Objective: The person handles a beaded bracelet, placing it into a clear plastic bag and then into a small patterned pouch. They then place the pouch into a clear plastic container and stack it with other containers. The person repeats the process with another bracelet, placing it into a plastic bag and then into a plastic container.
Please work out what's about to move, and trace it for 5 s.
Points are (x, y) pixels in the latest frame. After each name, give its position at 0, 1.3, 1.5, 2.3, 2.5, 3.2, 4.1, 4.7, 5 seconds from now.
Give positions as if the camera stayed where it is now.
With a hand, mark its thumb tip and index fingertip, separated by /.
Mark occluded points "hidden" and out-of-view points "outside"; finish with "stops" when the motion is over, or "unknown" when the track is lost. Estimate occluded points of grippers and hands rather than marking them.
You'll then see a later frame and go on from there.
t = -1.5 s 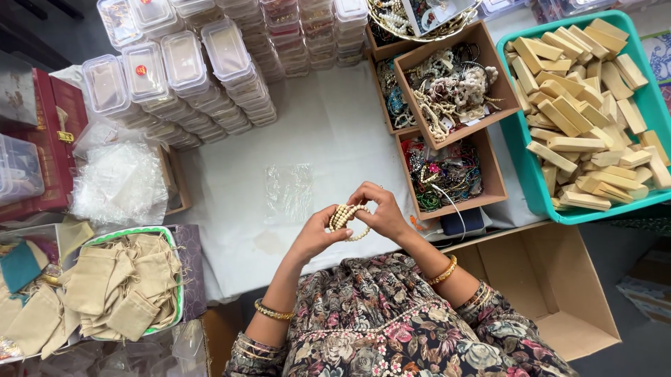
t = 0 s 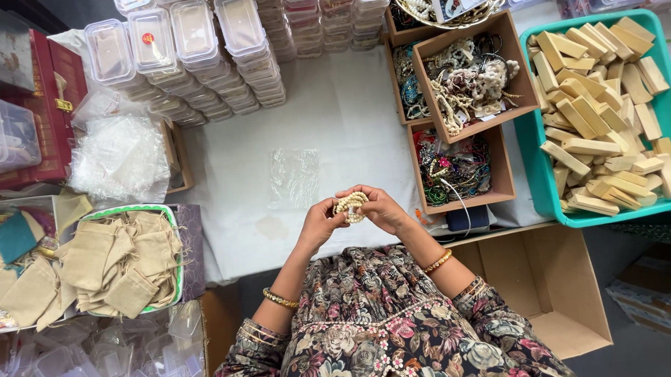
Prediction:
cream beaded bracelet: (351, 206) (353, 204) (351, 203) (361, 192) (354, 191) (369, 186) (354, 195) (345, 180) (342, 177)
small clear plastic bag: (294, 178) (306, 178) (317, 179) (319, 181) (319, 183) (322, 182) (316, 179) (313, 162) (313, 164)
left hand: (347, 211)/(348, 207) (321, 199)/(315, 199) (334, 205)/(324, 205) (343, 207)/(332, 207) (340, 200)/(337, 208) (339, 223)/(343, 200) (333, 188)/(330, 191) (331, 178)/(330, 175) (332, 175)/(330, 172)
right hand: (359, 210)/(346, 194) (363, 205)/(349, 189) (360, 205)/(347, 189) (366, 196)/(360, 178) (361, 195)/(354, 177) (373, 192)/(369, 174) (355, 197)/(349, 184) (343, 184)/(338, 171) (336, 185)/(333, 170)

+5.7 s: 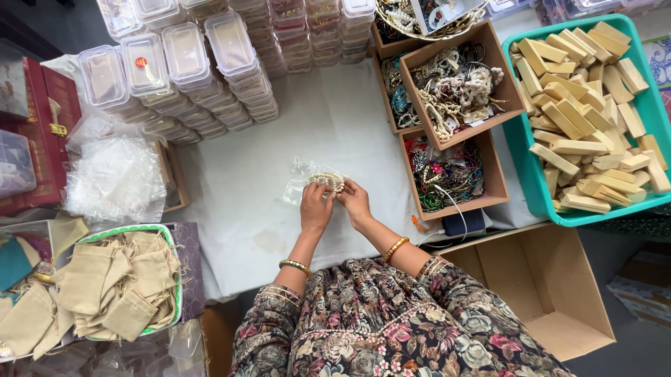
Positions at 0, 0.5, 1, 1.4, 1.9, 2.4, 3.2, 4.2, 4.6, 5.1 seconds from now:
cream beaded bracelet: (327, 182) (320, 184) (302, 176) (302, 176) (302, 176) (302, 176) (304, 193) (308, 193) (311, 194) (322, 199)
small clear plastic bag: (313, 181) (316, 186) (314, 184) (311, 183) (309, 184) (308, 183) (312, 191) (317, 195) (323, 195) (330, 201)
left hand: (333, 195)/(330, 192) (327, 209)/(306, 188) (324, 218)/(314, 194) (326, 226)/(320, 201) (324, 225)/(319, 202) (322, 225)/(318, 201) (303, 206)/(302, 204) (318, 213)/(316, 201) (314, 200)/(313, 178) (332, 205)/(329, 196)
right hand: (339, 194)/(340, 177) (341, 200)/(343, 183) (339, 188)/(335, 175) (331, 184)/(329, 173) (327, 181)/(328, 165) (331, 189)/(333, 173) (333, 197)/(335, 197) (337, 198)/(345, 180) (332, 202)/(339, 179) (331, 192)/(331, 188)

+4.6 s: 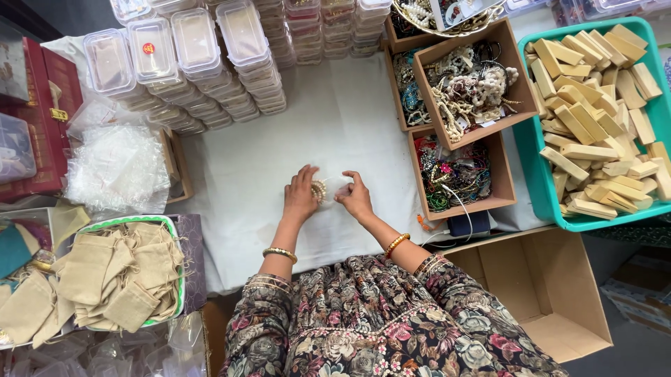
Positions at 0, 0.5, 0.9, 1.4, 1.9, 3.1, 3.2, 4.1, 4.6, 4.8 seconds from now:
cream beaded bracelet: (317, 191) (327, 196) (334, 198) (337, 201) (345, 198) (336, 183) (337, 183) (347, 185) (353, 187) (352, 189)
small clear plastic bag: (326, 191) (333, 196) (332, 194) (336, 197) (341, 192) (331, 178) (333, 178) (343, 177) stops
left hand: (318, 196)/(317, 173) (335, 201)/(333, 192) (333, 185)/(331, 184) (330, 181)/(333, 175) (320, 171)/(331, 172) (326, 178)/(315, 156) (326, 176)/(317, 157) (339, 190)/(345, 172) (338, 191)/(342, 170) (337, 193)/(339, 169)
right hand: (335, 197)/(343, 175) (334, 187)/(334, 183) (336, 180)/(335, 171) (341, 179)/(338, 173) (353, 181)/(349, 179) (341, 184)/(338, 178) (343, 185)/(337, 180) (348, 177)/(347, 169) (360, 165)/(343, 168) (355, 172)/(340, 168)

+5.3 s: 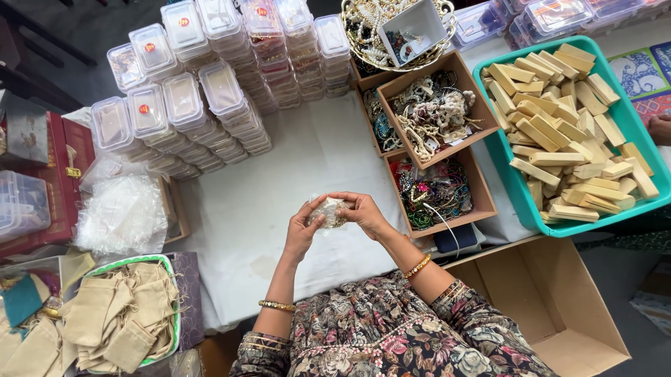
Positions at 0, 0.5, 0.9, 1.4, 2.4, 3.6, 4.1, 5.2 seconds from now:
cream beaded bracelet: (331, 214) (335, 215) (336, 217) (333, 220) (299, 219) (293, 222) (306, 227) (240, 250)
small clear plastic bag: (329, 212) (334, 213) (335, 215) (333, 219) (299, 215) (292, 220) (304, 224) (237, 246)
left hand: (327, 217)/(325, 194) (334, 221)/(333, 197) (337, 226)/(335, 199) (334, 236)/(332, 202) (294, 232)/(299, 207) (252, 245)/(237, 214) (148, 229)/(129, 213) outside
right hand: (336, 213)/(330, 195) (341, 218)/(332, 201) (339, 211)/(332, 203) (336, 214)/(330, 206) (308, 215)/(305, 202) (300, 217)/(303, 205) (310, 222)/(314, 213) (239, 242)/(237, 234)

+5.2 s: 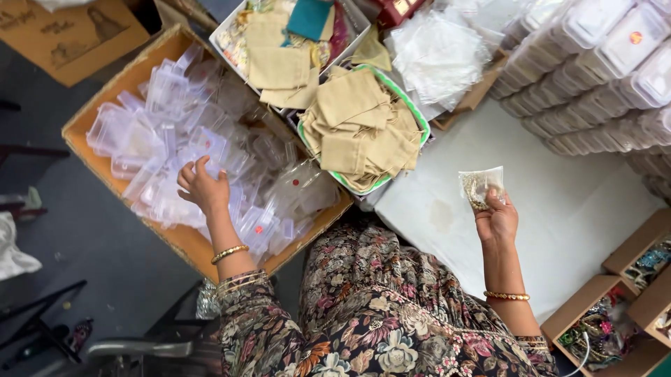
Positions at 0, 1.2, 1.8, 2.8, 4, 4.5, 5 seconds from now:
cream beaded bracelet: (479, 191) (493, 225) (502, 231) (521, 235) (519, 247) (522, 243) (522, 237)
small clear plastic bag: (481, 186) (494, 222) (503, 228) (521, 235) (519, 247) (522, 243) (522, 237)
clear plastic container with red sticker: hidden hidden (269, 123) (501, 232) (522, 244) (524, 244) (521, 238)
left hand: (222, 172)/(205, 157) (311, 160)/(310, 156) (254, 134)/(251, 122) (489, 230)/(511, 220) (508, 232)/(513, 236) (498, 232)/(503, 236) (497, 218)/(514, 216)
right hand: (493, 189)/(493, 180) (508, 227)/(506, 216) (515, 233)/(515, 224) (523, 244)/(532, 235) (502, 258)/(511, 251) (503, 266)/(512, 252) (506, 252)/(518, 251)

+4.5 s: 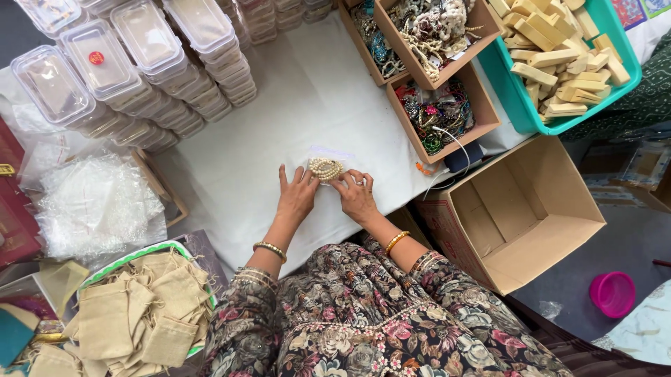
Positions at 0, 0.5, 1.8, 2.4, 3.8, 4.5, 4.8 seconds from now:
cream beaded bracelet: (325, 169) (318, 170) hidden hidden (330, 167) (326, 149) (315, 151)
small clear plastic bag: (325, 169) (318, 170) hidden hidden (330, 167) (326, 149) (315, 151)
clear plastic container with red sticker: (326, 167) (319, 171) (330, 171) (329, 170) (330, 166) (326, 147) (315, 149)
left hand: (308, 189)/(314, 183) (295, 186)/(296, 170) (318, 189)/(325, 156) (319, 186)/(325, 155) (327, 176)/(307, 146) (314, 140)/(321, 141) (300, 144)/(302, 137)
right hand: (343, 191)/(331, 181) (329, 189)/(330, 178) (339, 188)/(330, 165) (339, 186)/(330, 164) (340, 179)/(347, 151) (341, 146)/(344, 132) (331, 147)/(330, 139)

